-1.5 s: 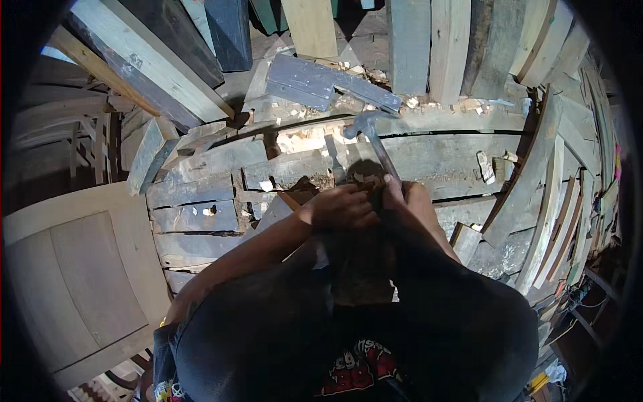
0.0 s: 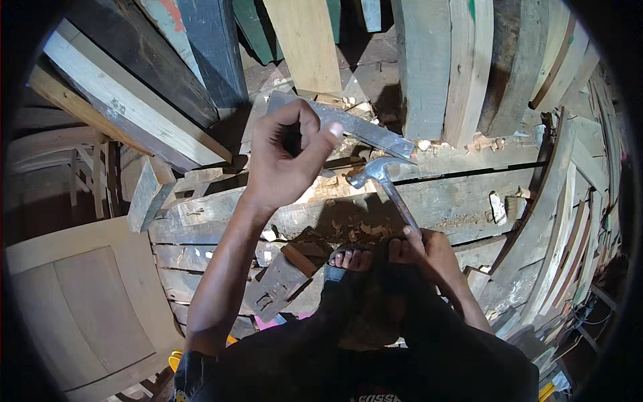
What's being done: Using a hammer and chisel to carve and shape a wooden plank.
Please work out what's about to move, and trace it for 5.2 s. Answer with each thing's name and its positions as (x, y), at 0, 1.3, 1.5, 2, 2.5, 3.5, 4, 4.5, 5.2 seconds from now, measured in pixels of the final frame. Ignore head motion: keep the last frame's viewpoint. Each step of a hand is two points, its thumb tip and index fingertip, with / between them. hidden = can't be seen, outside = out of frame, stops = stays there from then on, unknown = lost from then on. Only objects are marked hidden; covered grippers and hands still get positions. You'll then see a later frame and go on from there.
chisel with dark round handle: hidden hidden hidden hidden (320, 167) (308, 139) (307, 151) (306, 138) (305, 134)
left hand: (336, 126)/(311, 146) (348, 129)/(316, 154) (353, 132)/(324, 155) (357, 139)/(330, 157) (355, 122)/(342, 142) (337, 129)/(332, 149) (318, 117)/(324, 129) (335, 124)/(333, 140) (331, 118)/(329, 136)

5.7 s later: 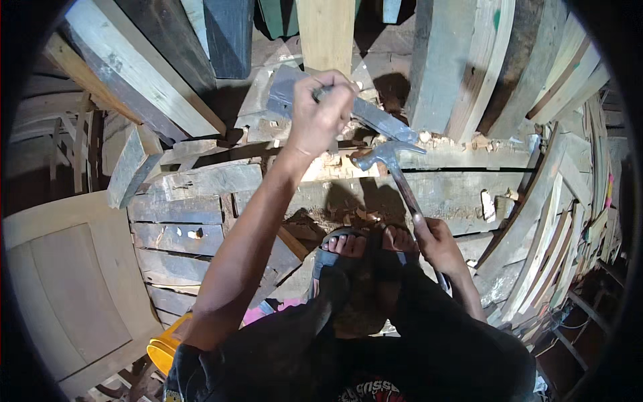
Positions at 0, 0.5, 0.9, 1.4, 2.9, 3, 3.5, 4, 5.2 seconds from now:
steel claw hammer: (405, 189) (485, 107) (529, 56) (538, 59) (554, 59) (550, 64) (570, 76) (564, 84) (451, 120)
chisel with dark round handle: (323, 98) (342, 109) (345, 108) (343, 110) (338, 112) (338, 112) (339, 112) (336, 113) (332, 114)
left hand: (352, 86)/(355, 101) (368, 107)/(361, 110) (369, 106)/(360, 112) (364, 110)/(360, 113) (363, 111)/(356, 117) (363, 110)/(358, 116) (361, 109)/(357, 115) (361, 114)/(357, 116) (358, 116)/(355, 112)
right hand: (418, 212)/(420, 240) (501, 180)/(496, 195) (538, 142)/(526, 148) (536, 164)/(518, 164) (554, 156)/(526, 159) (521, 160)/(500, 172) (546, 169)/(519, 200) (540, 183)/(513, 206) (465, 194)/(462, 212)

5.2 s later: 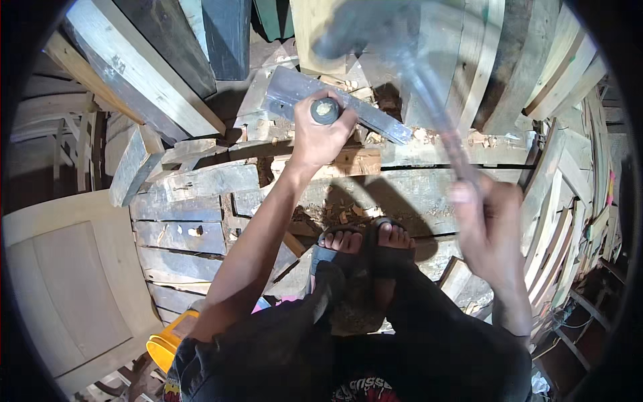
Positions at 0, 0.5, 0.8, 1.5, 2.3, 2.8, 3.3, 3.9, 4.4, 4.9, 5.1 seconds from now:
steel claw hammer: (434, 111) (422, 118) (484, 97) (458, 170) (423, 192) (440, 199) stops
chisel with dark round handle: (325, 112) (325, 113) (325, 112) (325, 114) (329, 127) (327, 133) hidden hidden (354, 188) (330, 185) (331, 175)
grey plank with chiseled notch: (327, 168) (327, 168) (327, 168) (327, 168) (327, 168) (308, 167) (314, 176) (298, 184) (265, 201) (296, 177) (296, 179)
left hand: (350, 113)/(347, 109) (353, 111)/(349, 115) (350, 112)/(346, 117) (354, 108)/(341, 121) (353, 94)/(349, 115) (376, 112)/(363, 125) (382, 135)/(354, 139) (390, 237)/(373, 226) (375, 181)/(357, 181) (375, 230)/(368, 222) (384, 221)/(366, 217)
right hand: (449, 181)/(451, 202) (436, 186)/(448, 203) (490, 170)/(486, 203) (457, 204)/(456, 231) (436, 214)/(446, 199) (336, 190)/(341, 145) (335, 187)/(345, 152) (348, 182)/(341, 157) (344, 178)/(346, 158) (344, 183)/(333, 139) (341, 180)/(339, 139)

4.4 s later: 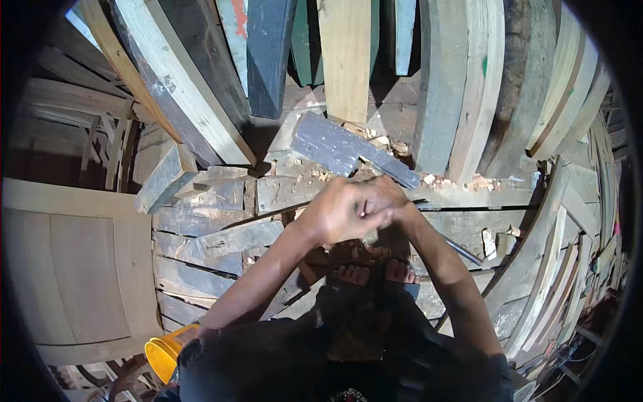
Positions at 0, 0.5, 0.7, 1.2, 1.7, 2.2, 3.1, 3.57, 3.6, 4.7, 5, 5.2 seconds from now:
chisel with dark round handle: (366, 223) (345, 221) (347, 212) (291, 182) (322, 177) (330, 184) (311, 181) (332, 183) (333, 183) (422, 182) (427, 179) (406, 183)
grey plank with chiseled notch: (286, 230) (316, 212) (316, 214) (318, 213) (318, 213) (319, 212) (324, 211) (327, 214) (327, 214) (348, 210) stops
left hand: (384, 218)/(369, 217) (382, 262)/(376, 256) (390, 254)/(374, 250) (308, 158)/(295, 180) (336, 148)/(321, 165) (351, 154)/(335, 170) (314, 134)/(307, 156) (331, 147)/(332, 164) (327, 148)/(330, 161) (315, 232)/(300, 199) (320, 231)/(302, 200) (325, 234)/(303, 197)
right hand: (358, 217)/(362, 199) (358, 221)/(351, 181) (356, 218)/(357, 181) (349, 224)/(363, 180) (349, 223)/(355, 178) (349, 223)/(356, 178) (348, 224)/(353, 179) (331, 208)/(337, 171) (334, 205)/(339, 172) (400, 188)/(415, 163) (401, 176)/(415, 166) (374, 176)/(389, 184)

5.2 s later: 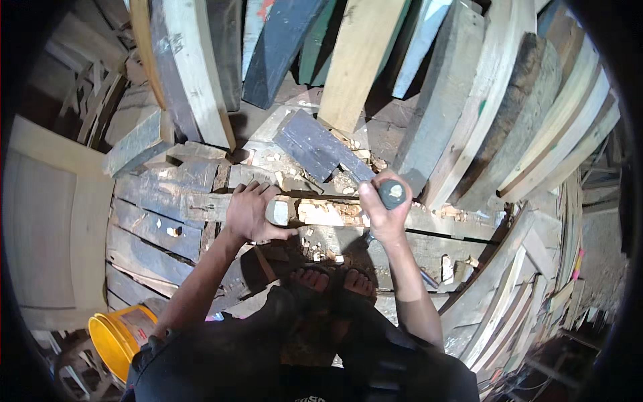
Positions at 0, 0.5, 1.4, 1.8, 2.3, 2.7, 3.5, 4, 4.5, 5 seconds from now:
steel claw hammer: (423, 275) (423, 275) (423, 275) (423, 275) (423, 275) (423, 275) (423, 275) (423, 275) (394, 250) (395, 274)
chisel with dark round handle: (388, 197) (372, 196) (374, 196) (373, 202) (362, 202) (363, 202) (348, 198) (348, 195) (346, 193) (351, 196)
grey plank with chiseled notch: (320, 212) (310, 212) (298, 213) stops
left hand: (292, 233)/(276, 192) (293, 232)/(278, 193) (310, 165)/(311, 162) (348, 311)/(341, 300) (363, 286)/(347, 279) (361, 286)/(345, 278) (334, 220)/(338, 185) (369, 209)/(353, 209) (369, 202)/(350, 210) (373, 204)/(362, 207)
right hand: (359, 184)/(371, 194) (348, 181)/(358, 194) (390, 186)/(371, 190) (389, 192)/(369, 202) (363, 197)/(353, 205) (365, 197)/(354, 205) (340, 193)/(334, 168) (355, 212)/(388, 168) (405, 265)/(414, 251) (407, 288)/(401, 309)

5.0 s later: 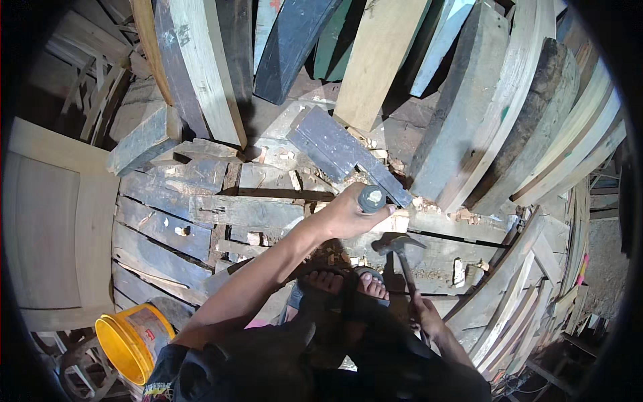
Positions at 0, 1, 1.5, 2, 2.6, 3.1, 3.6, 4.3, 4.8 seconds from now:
steel claw hammer: (408, 276) (493, 252) (519, 239) (505, 234) (440, 252) (437, 257) (439, 254) (521, 256) (503, 251)
chisel with dark round handle: (371, 201) (374, 197) (364, 195) (358, 194) (367, 198) stops
left hand: (393, 210)/(381, 213) (392, 209)/(393, 201) (384, 206)/(386, 198) (383, 203)/(380, 201) (390, 202)/(388, 203) (388, 207)/(386, 204) (387, 210)/(387, 207) (383, 211)/(382, 210) (386, 209)/(381, 211)
right hand: (419, 292)/(412, 311) (482, 283)/(468, 292) (486, 270)/(467, 283) (481, 266)/(464, 272) (445, 266)/(445, 281) (449, 272)/(446, 286) (446, 279)/(450, 290) (488, 282)/(471, 290) (479, 277)/(464, 282)

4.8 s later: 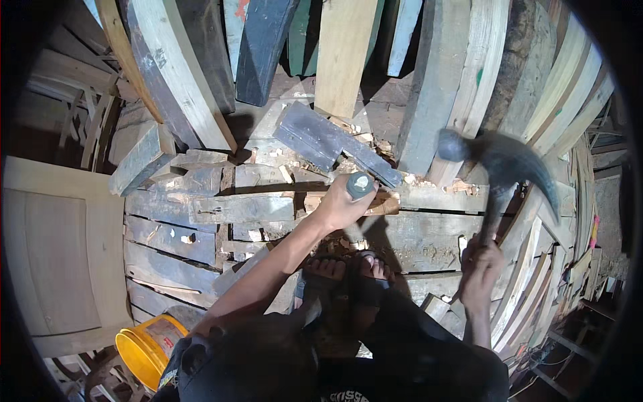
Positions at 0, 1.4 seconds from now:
steel claw hammer: (493, 213) (441, 228)
left hand: (374, 189)/(371, 193) (321, 223)/(317, 187)
right hand: (475, 244)/(462, 253) (444, 233)/(449, 230)

